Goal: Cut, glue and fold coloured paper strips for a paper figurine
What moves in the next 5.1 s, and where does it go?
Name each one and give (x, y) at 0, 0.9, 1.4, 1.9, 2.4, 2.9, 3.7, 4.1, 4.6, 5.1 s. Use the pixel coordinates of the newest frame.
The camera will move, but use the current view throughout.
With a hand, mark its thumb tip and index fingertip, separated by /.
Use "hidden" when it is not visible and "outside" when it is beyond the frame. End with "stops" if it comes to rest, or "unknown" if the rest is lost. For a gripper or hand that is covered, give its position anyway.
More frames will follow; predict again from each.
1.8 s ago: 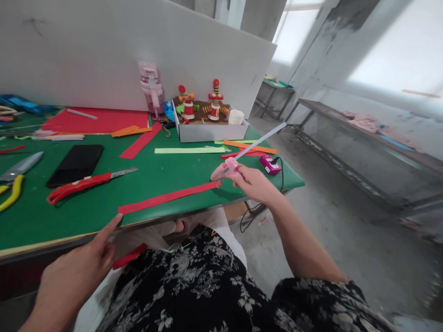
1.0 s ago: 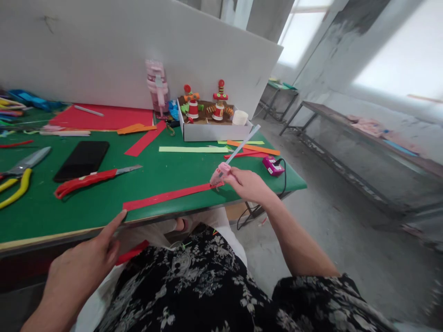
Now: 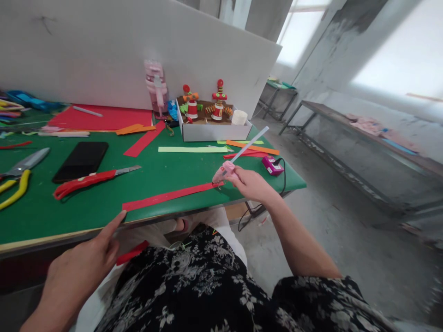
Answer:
pink hot glue gun: (226, 171) (224, 172) (224, 173) (217, 169) (146, 187) (146, 185) (157, 182) (159, 181) (176, 177) (180, 176)
long red paper strip: (176, 194) (176, 194) (175, 194) (175, 194) (204, 184) (203, 185) (164, 196) (167, 195) (172, 193) (172, 193)
left hand: (114, 234)/(118, 212) (113, 234)/(118, 212) (113, 233)/(117, 212) (113, 234)/(118, 211) (113, 238)/(125, 209) stops
right hand: (228, 176)/(229, 179) (228, 178)/(229, 181) (226, 179)/(227, 181) (218, 177)/(218, 179) (148, 195)/(150, 193) (149, 193)/(151, 191) (158, 189)/(159, 187) (164, 188)/(164, 187) (178, 185)/(181, 185) (183, 183)/(185, 181)

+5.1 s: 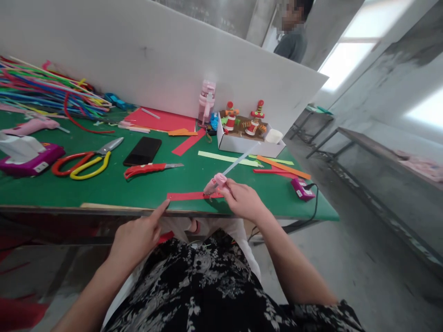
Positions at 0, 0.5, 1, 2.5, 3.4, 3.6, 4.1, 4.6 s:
pink hot glue gun: (218, 182) (233, 184) (228, 183) (248, 186) (266, 193) (274, 193) (284, 195) (282, 198)
right hand: (221, 188)/(220, 187) (235, 190)/(234, 192) (230, 190)/(230, 190) (249, 192)/(249, 193) (266, 194)/(264, 200) (272, 195)/(273, 199) (282, 196)/(284, 207) (258, 197)/(250, 204)

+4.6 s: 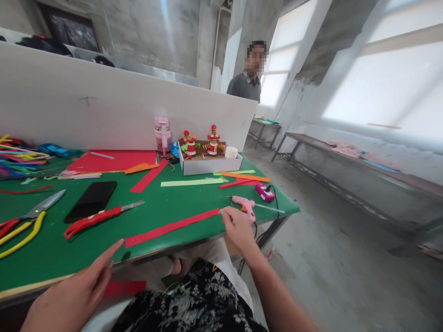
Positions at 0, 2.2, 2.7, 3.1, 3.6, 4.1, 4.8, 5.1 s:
right hand: (220, 211)/(216, 219) (213, 206)/(220, 211) (214, 207)/(219, 212) (215, 208)/(219, 212) (217, 207)/(220, 210) (216, 206)/(221, 210) (216, 207)/(221, 210) (220, 206)/(222, 206)

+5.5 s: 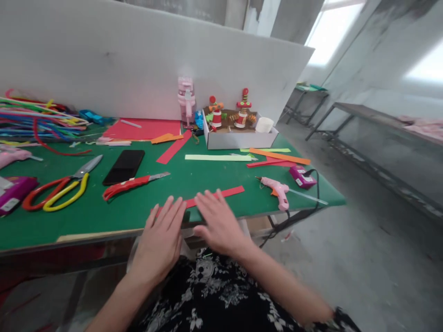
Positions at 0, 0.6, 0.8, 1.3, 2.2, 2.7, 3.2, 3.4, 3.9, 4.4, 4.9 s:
long red paper strip: (194, 201) (198, 203) (199, 203) (204, 200) (210, 198) (236, 195) (216, 201) (206, 217) (204, 226) (193, 228) (170, 228)
left hand: (174, 227)/(183, 204) (190, 231)/(189, 204) (190, 231)/(189, 203) (205, 226)/(203, 202) (142, 223)/(145, 207) (208, 216)/(202, 197) (188, 217)/(191, 201) (167, 220)/(171, 205) (222, 248)/(222, 242) (203, 250)/(201, 257) (139, 259)/(134, 267)
right hand: (193, 221)/(196, 198) (196, 223)/(206, 196) (218, 208)/(228, 189) (206, 217)/(210, 191) (226, 201)/(232, 189) (205, 208)/(204, 192) (241, 198)/(243, 195) (230, 219)/(233, 211) (217, 218)/(217, 213) (188, 231)/(187, 239) (172, 221)/(175, 223)

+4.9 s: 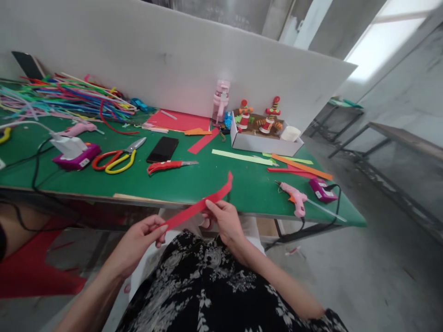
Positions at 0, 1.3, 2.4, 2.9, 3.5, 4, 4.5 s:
long red paper strip: (199, 207) (214, 188) (227, 196) (228, 196) (227, 195) (220, 200) (215, 194)
scissors with red and yellow handles: (126, 152) (126, 152) (127, 151) (114, 166) (159, 221) (182, 213) (185, 204)
left hand: (174, 224)/(167, 231) (183, 214)/(175, 216) (123, 161)/(112, 164) (115, 189)/(99, 178) (165, 241)/(160, 236) (198, 230)/(182, 219) (200, 221)/(183, 211)
right hand: (204, 200)/(203, 204) (257, 183)/(257, 190) (203, 225)/(206, 223) (206, 219)/(208, 223) (200, 215)/(201, 223) (192, 219)/(191, 233) (236, 158)/(238, 153)

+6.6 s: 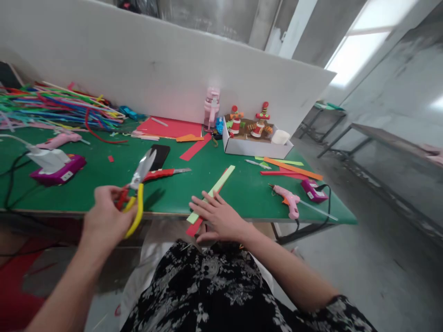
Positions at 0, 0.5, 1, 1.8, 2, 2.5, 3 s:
long red paper strip: (197, 225) (220, 192) (224, 191) (211, 197) (209, 199) (207, 201) (205, 201)
scissors with red and yellow handles: (135, 185) (122, 178) (111, 172) stops
wide pale green paper strip: (214, 191) (223, 187) (224, 187) (220, 189) (218, 190) (211, 194) (211, 194)
right hand: (195, 242)/(188, 206) (177, 219)/(188, 193) (188, 214)/(195, 189) (223, 190)/(226, 178) (230, 185)/(233, 175) (222, 183)/(231, 170) (205, 204)/(206, 186)

